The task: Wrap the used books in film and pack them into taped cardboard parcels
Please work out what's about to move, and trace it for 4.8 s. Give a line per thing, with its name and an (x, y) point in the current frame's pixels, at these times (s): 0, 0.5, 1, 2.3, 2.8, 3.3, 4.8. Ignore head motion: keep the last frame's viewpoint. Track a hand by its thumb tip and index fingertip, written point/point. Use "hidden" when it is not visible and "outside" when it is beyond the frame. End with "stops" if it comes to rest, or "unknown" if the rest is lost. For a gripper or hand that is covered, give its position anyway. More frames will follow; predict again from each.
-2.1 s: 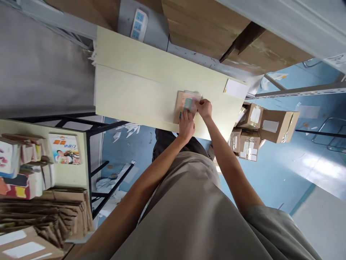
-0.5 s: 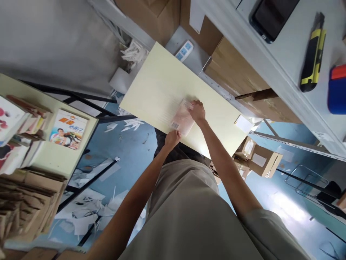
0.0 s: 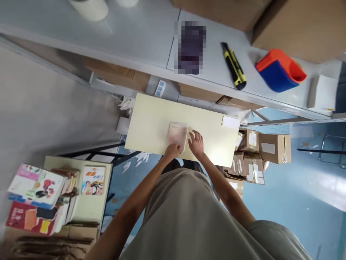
yellow and black utility knife: (234, 66) (234, 66) (230, 64) (173, 129) (171, 128) (170, 130) (166, 149)
left hand: (181, 146)/(182, 152) (224, 97)/(226, 98) (215, 80)/(217, 79) (162, 133)/(170, 127) (162, 133)/(170, 126) (163, 132)/(171, 126) (165, 134)/(171, 125)
right hand: (190, 139)/(188, 133) (233, 94)/(232, 80) (230, 70)/(230, 61) (171, 133)/(174, 128) (170, 133)/(174, 126) (170, 136)/(172, 128) (168, 158)/(168, 148)

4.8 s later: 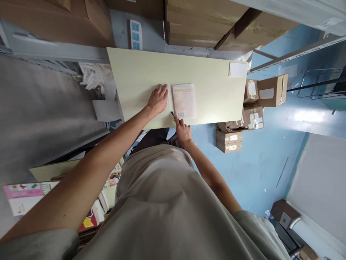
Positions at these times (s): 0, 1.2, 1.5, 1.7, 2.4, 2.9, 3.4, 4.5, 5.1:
pink book in clear film: (184, 101) (184, 101) (184, 101) (184, 101) (184, 101) (183, 101) (187, 96) (205, 82) (208, 86)
yellow and black utility knife: (175, 118) (241, 45) outside outside outside stops
left hand: (168, 101)/(170, 87) (218, 81)/(218, 80) outside outside (176, 107)/(177, 103) (177, 111)/(176, 107) (179, 100)/(175, 97) (203, 95)/(199, 94) (198, 87)/(187, 74)
right hand: (180, 127)/(175, 116) (236, 60)/(238, 49) outside outside (214, 66)/(209, 61) (191, 103)/(192, 102) (188, 98)/(189, 100) (206, 88)/(197, 85) (223, 77)/(204, 89)

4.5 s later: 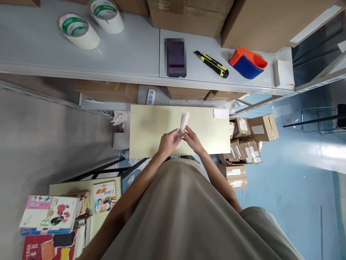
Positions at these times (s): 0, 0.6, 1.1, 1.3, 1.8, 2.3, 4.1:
pink book in clear film: (182, 126) (183, 129) (182, 129) (182, 129) (181, 126) (170, 134) (140, 122)
left hand: (182, 134)/(181, 133) (174, 130)/(170, 122) (169, 130)/(170, 124) (170, 131)/(168, 124) (183, 139)/(181, 129) (162, 140)/(163, 133) (133, 126)/(133, 120)
right hand: (179, 131)/(178, 128) (192, 124)/(184, 130) (195, 123)/(182, 130) (194, 124)/(183, 129) (184, 132)/(175, 132) (190, 138)/(186, 130) (143, 127)/(148, 124)

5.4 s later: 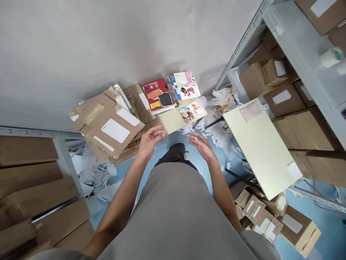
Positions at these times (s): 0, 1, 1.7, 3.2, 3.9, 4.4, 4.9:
small cardboard box with white labels: (111, 129) (77, 132) (77, 136) (79, 144) (91, 142) (126, 149) (137, 157)
left hand: (166, 134)/(163, 127) (67, 142)/(73, 138) (86, 139)/(91, 136) (77, 129)/(80, 128) (84, 128)/(91, 127) (120, 134)/(124, 134) (135, 141)/(136, 143)
right hand: (194, 138)/(190, 133) (130, 129)/(139, 130) (118, 141)/(127, 139) (127, 146)/(138, 143) (138, 146)/(146, 142) (171, 150)/(176, 149) (181, 160)/(186, 158)

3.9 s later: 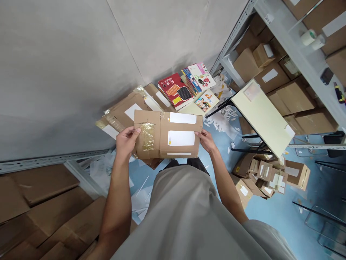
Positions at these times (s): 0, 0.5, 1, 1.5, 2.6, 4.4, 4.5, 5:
small cardboard box with white labels: (168, 134) (195, 135) (204, 139) (204, 137) (252, 133) (292, 101) (292, 102) (294, 102)
left hand: (140, 128)/(138, 128) (173, 127)/(170, 128) (185, 131)/(182, 134) (182, 131)/(180, 133) (222, 127)/(222, 126) (274, 94)/(265, 97) (276, 94)/(263, 98) (280, 97)/(266, 100)
right hand: (195, 132)/(194, 130) (216, 131)/(216, 131) (226, 137)/(225, 136) (226, 137)/(225, 136) (256, 144)/(256, 143) (294, 115)/(283, 116) stops

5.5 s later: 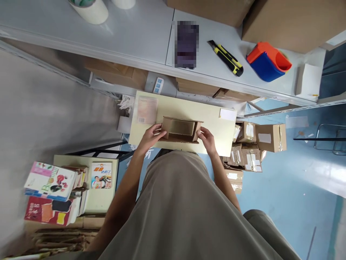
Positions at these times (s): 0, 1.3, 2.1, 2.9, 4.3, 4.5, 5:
orange and blue tape dispenser: (269, 61) (269, 61) (269, 61) (263, 64) (182, 123) (174, 127) (167, 137)
left hand: (167, 131)/(164, 125) (167, 130)/(161, 112) (166, 128)/(167, 124) (248, 90)/(253, 86) (167, 138)/(168, 135) (152, 135)/(158, 129) (137, 127)/(145, 128)
right hand: (198, 132)/(197, 127) (197, 131)/(204, 122) (197, 131)/(198, 128) (262, 75)/(269, 62) (164, 132)/(173, 128) (156, 137)/(169, 131) (152, 149)/(165, 138)

